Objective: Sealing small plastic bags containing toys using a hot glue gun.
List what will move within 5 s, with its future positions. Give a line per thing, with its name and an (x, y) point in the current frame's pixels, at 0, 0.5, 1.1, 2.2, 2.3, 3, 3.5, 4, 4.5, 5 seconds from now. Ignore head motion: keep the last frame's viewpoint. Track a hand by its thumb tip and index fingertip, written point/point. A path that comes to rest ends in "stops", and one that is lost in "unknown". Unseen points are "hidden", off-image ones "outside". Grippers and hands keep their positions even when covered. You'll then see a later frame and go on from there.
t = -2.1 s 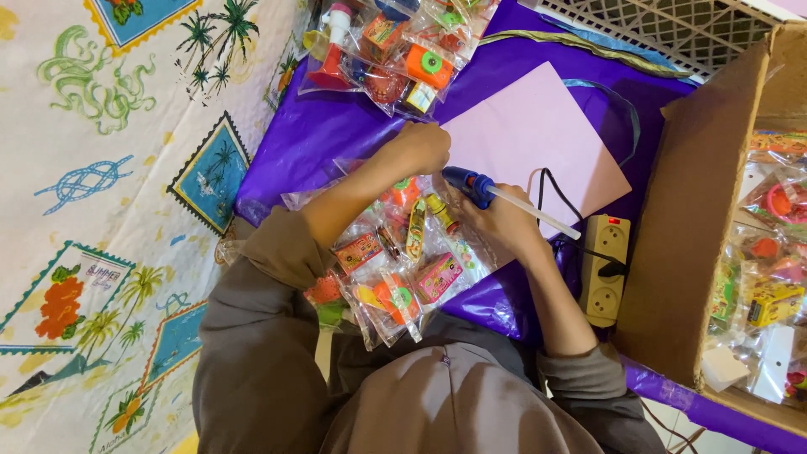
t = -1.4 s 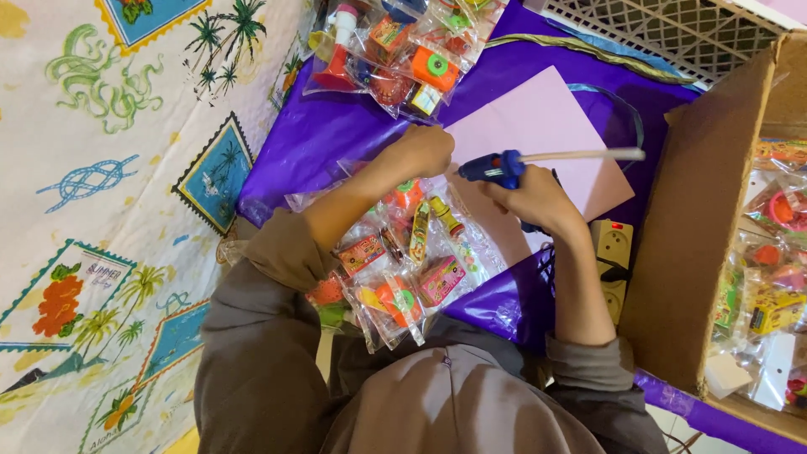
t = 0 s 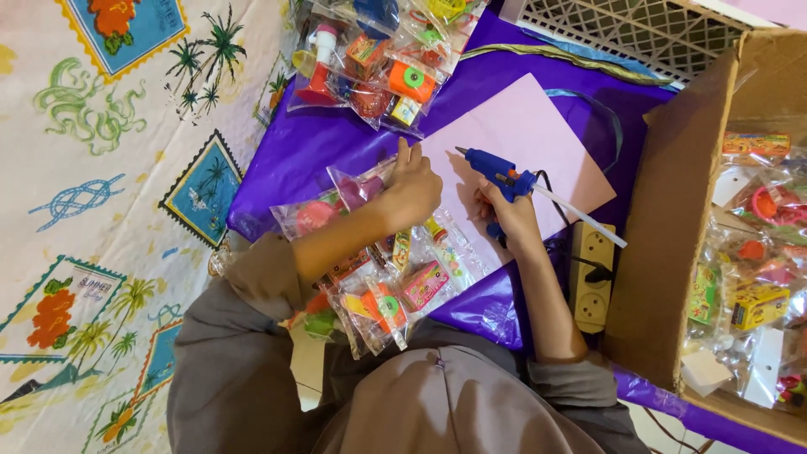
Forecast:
blue hot glue gun: (501, 175) (501, 175) (492, 189) (471, 203) (471, 204) (485, 202) (494, 197) (491, 204) (476, 202) (473, 204)
right hand: (473, 178)/(473, 200) (474, 178)/(472, 202) (471, 205)/(483, 210) (456, 222)/(474, 224) (455, 221)/(473, 223) (469, 221)/(483, 222) (483, 217)/(491, 223) (481, 223)/(489, 220) (461, 219)/(481, 223) (455, 218)/(475, 226)

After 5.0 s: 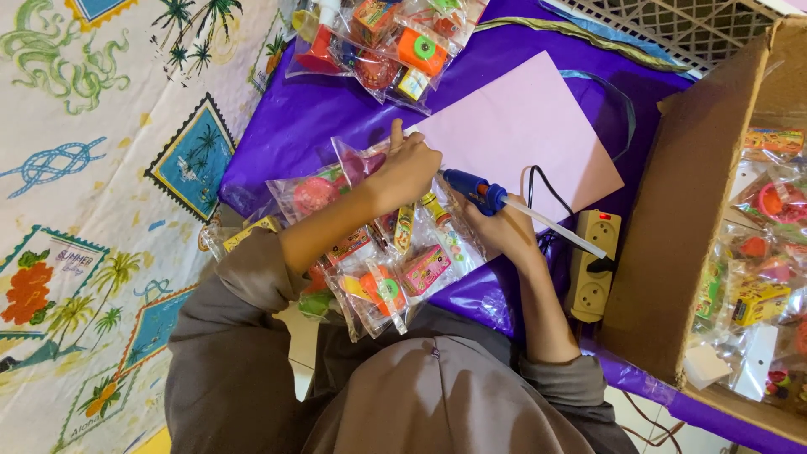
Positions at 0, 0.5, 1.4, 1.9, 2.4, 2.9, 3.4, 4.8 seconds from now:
blue hot glue gun: (478, 192) (480, 194) (483, 196) (499, 187) (534, 163) (536, 168) (533, 180) (480, 205)
right hand: (459, 205)/(478, 215) (464, 208)/(481, 217) (464, 210)/(482, 218) (482, 206)/(497, 200) (513, 199)/(499, 170) (519, 188)/(504, 173) (517, 187)/(507, 188) (471, 220)/(482, 218)

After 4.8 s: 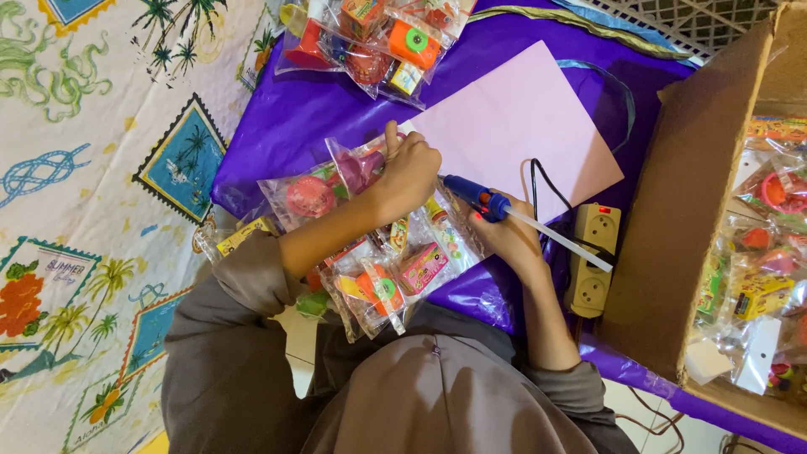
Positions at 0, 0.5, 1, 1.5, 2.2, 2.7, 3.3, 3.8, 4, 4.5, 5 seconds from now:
blue hot glue gun: (479, 198) (477, 198) (473, 206) (503, 198) (499, 204) (493, 206) (514, 190) stops
left hand: (428, 173)/(427, 168) (429, 175)/(429, 171) (431, 183)/(424, 180) (431, 178)/(432, 178) (435, 175)/(435, 173) (448, 183)/(434, 177) (438, 173)/(431, 169) (415, 169)/(411, 164) (413, 173)/(411, 167) (421, 165)/(411, 154) (415, 135)/(405, 132)
right hand: (469, 213)/(481, 211) (461, 214)/(481, 204) (463, 223)/(479, 215) (494, 216)/(503, 206) (525, 233)/(526, 204) (520, 240)/(519, 206) (497, 217)/(491, 177) (436, 217)/(430, 177) (436, 205)/(432, 174) (438, 202)/(430, 168) (434, 210)/(431, 166)

